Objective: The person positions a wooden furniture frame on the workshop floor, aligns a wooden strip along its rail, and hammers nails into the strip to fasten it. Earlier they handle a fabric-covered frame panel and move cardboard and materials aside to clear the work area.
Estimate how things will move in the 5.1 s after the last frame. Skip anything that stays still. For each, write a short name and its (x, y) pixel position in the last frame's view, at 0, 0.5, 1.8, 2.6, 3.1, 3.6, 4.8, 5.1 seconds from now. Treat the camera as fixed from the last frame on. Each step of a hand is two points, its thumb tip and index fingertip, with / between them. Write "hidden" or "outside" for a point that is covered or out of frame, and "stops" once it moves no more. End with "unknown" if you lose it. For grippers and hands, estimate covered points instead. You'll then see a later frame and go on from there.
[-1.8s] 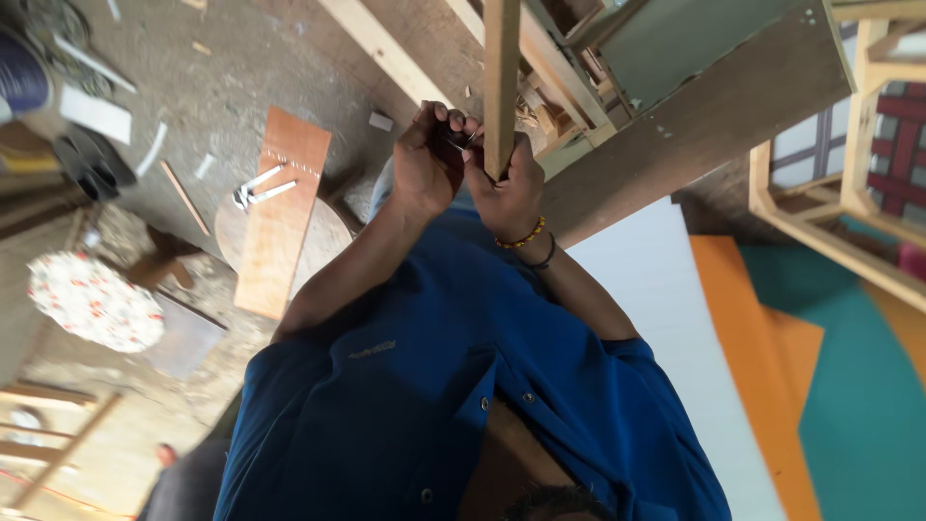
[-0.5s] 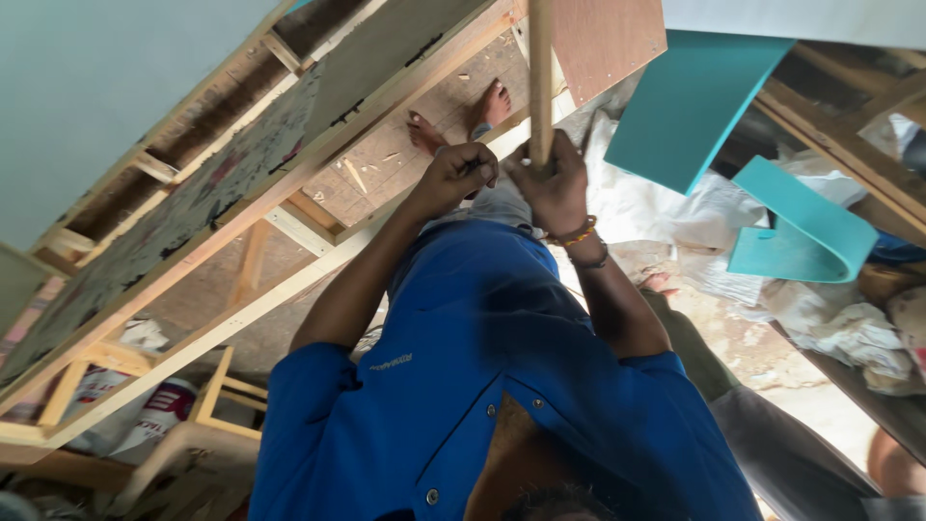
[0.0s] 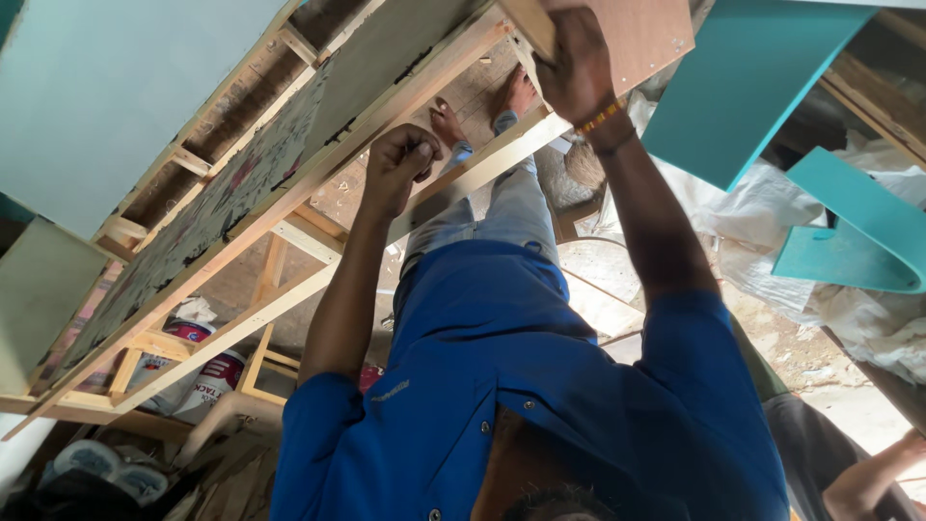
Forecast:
wooden-handled hammer: (524, 17) (446, 4) hidden (562, 98) (553, 114) (527, 99) (528, 107) (544, 99)
long thin wooden strip: (268, 220) (268, 220) (296, 190) (287, 193) (277, 203) (274, 209) stops
left hand: (429, 147)/(433, 148) (424, 150)/(423, 150) (478, 40)/(478, 36) (472, 24)/(477, 19) (483, 16)/(484, 7) (485, 14)/outside (487, 7)/outside unknown
right hand: (537, 47)/(540, 14) (497, 26)/outside unknown

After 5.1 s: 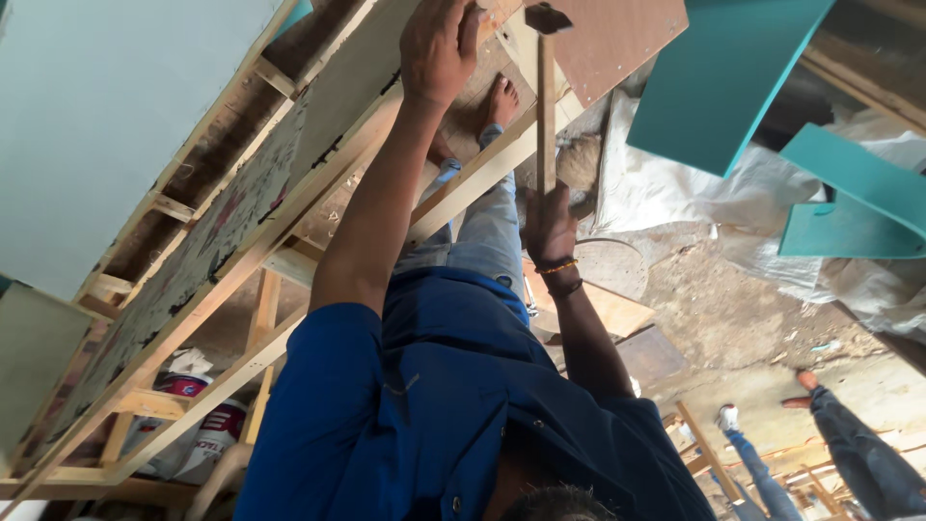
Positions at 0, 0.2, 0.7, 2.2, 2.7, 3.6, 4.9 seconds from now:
wooden-handled hammer: (546, 101) (568, 106) (564, 100) (529, 102) (528, 99) (581, 90) (607, 115)
right hand: (527, 179)/(546, 171) (538, 181)/(557, 174) (539, 179)/(550, 175) (528, 175)/(546, 163) (534, 184)/(551, 174) (541, 171)/(556, 165) (560, 197)/(567, 192)

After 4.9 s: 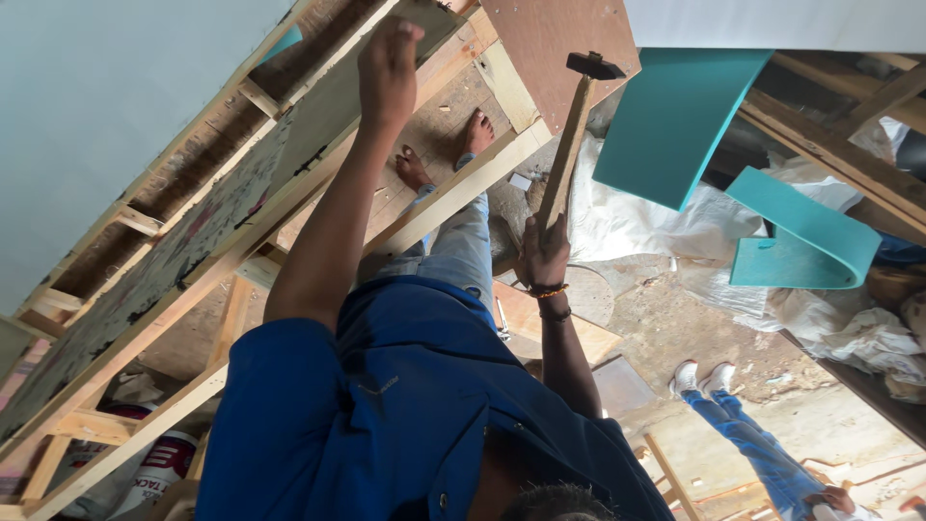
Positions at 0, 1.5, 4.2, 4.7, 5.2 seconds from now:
wooden-handled hammer: (570, 145) (557, 135) (488, 120) (509, 135) (516, 133)
left hand: (419, 29)/(423, 28) (464, 179)/(469, 177) unknown
right hand: (529, 217)/(536, 213) (493, 217)/(512, 211) (494, 199)/(510, 184) (500, 203)/(515, 192) (507, 213)/(525, 198)

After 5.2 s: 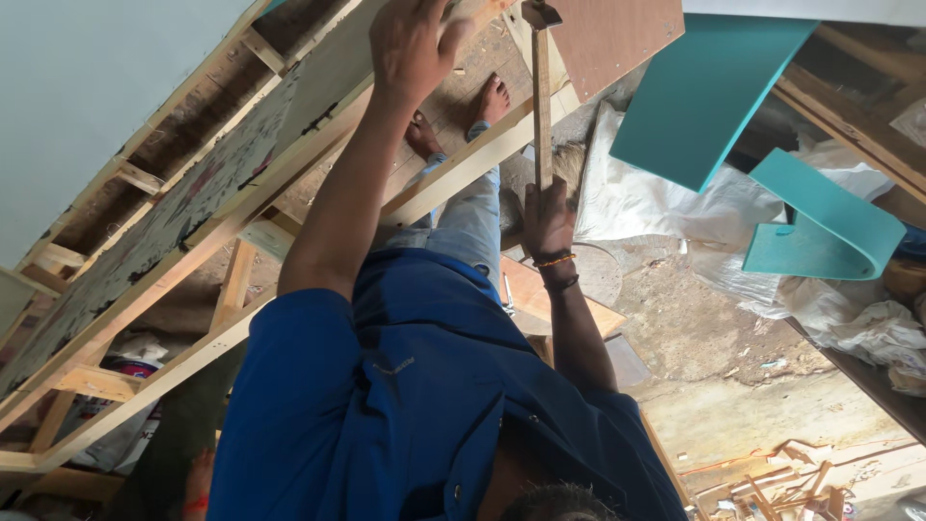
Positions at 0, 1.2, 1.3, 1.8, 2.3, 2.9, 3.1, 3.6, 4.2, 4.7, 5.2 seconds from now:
wooden-handled hammer: (541, 98) (532, 83) (530, 80) (525, 72) (556, 74) (522, 72) (562, 85) (582, 163) (530, 85) (510, 76) (539, 88)
left hand: (470, 26)/outside (464, 24)/(444, 15) (464, 24)/(444, 16) (466, 26)/(447, 15) (461, 25)/(444, 10) (465, 22)/(444, 17) (464, 25)/(443, 24) (466, 25)/(443, 20) stops
right hand: (526, 186)/(545, 170) (530, 175)/(542, 167) (531, 171)/(542, 165) (537, 169)/(551, 165) (544, 173)/(558, 173) (535, 170)/(551, 162) (539, 170)/(554, 162) (532, 162)/(544, 151) (522, 153)/(534, 148) stops

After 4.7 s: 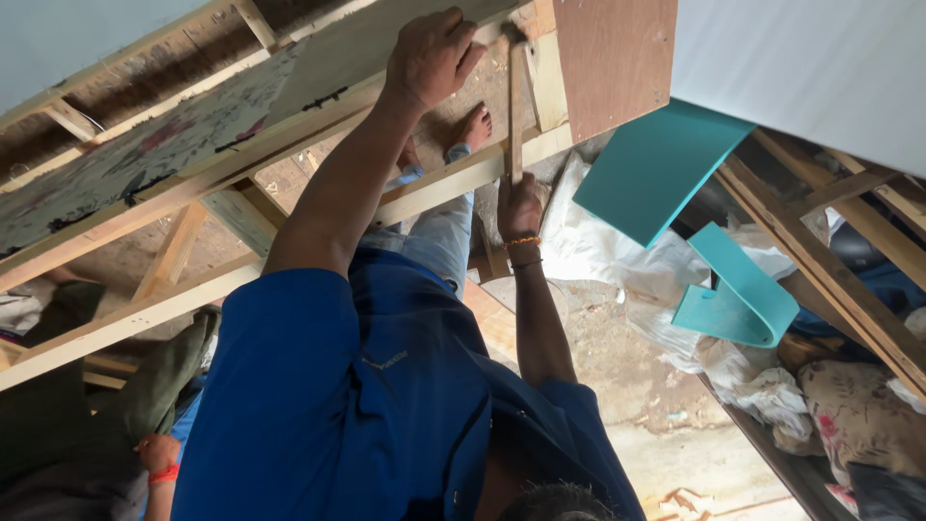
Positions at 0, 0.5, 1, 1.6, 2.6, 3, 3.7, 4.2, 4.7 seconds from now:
wooden-handled hammer: (515, 104) (540, 121) (540, 164) (457, 82) (159, 108) (171, 96) (175, 96) (145, 130) (290, 126)
long thin wooden strip: (203, 179) (198, 178) (206, 173) (258, 141) (24, 250) (10, 252) (6, 250) (8, 256) (88, 223)
left hand: (491, 44)/(472, 32) (489, 46)/(471, 32) (497, 47)/(477, 28) (382, 187)/(384, 193) outside outside outside/(13, 242) (41, 243)/(36, 244) (36, 251)/(23, 251)
right hand: (506, 176)/(519, 175) (511, 176)/(522, 177) (516, 220)/(525, 225) (467, 180)/(479, 179) (226, 134)/(221, 119) (228, 135)/(232, 120) (228, 128)/(226, 114) (212, 145)/(190, 126) (309, 187)/(310, 166)

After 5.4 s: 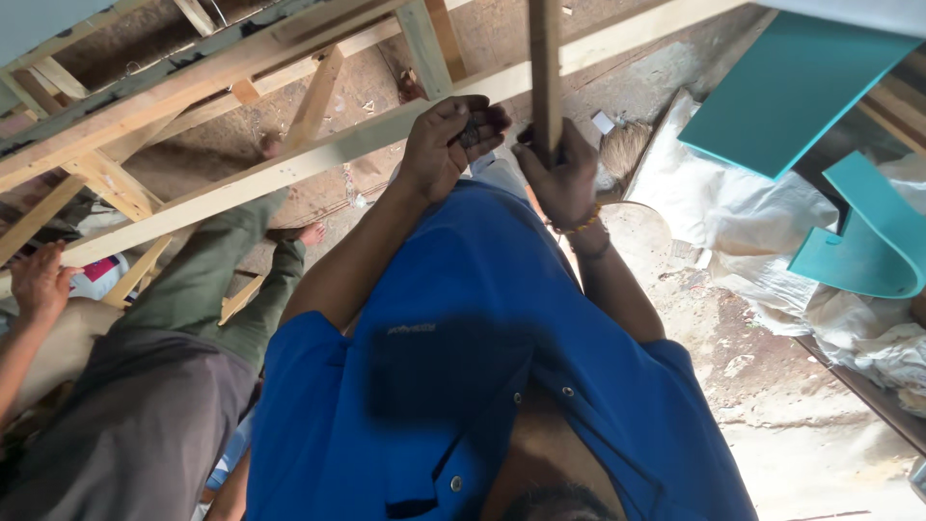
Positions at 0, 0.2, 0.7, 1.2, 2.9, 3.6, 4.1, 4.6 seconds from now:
wooden-handled hammer: (544, 61) (530, 72) (571, 49) outside (630, 27) outside outside (611, 22)
long thin wooden strip: (217, 72) (217, 72) (217, 72) (217, 72) hidden hidden hidden outside
handful of small nails: (472, 133) (492, 146) (512, 131) hidden hidden hidden hidden hidden
left hand: (463, 108)/(484, 105) (496, 129)/(505, 115) (507, 122)/(518, 111) (527, 108)/(526, 102) unknown
right hand: (516, 146)/(532, 133) (516, 153)/(530, 135) (536, 141)/(558, 131) (551, 103)/(572, 106) (559, 103)/(574, 109) (543, 79)/(557, 77) (541, 81)/(554, 85) (552, 96)/(566, 101)

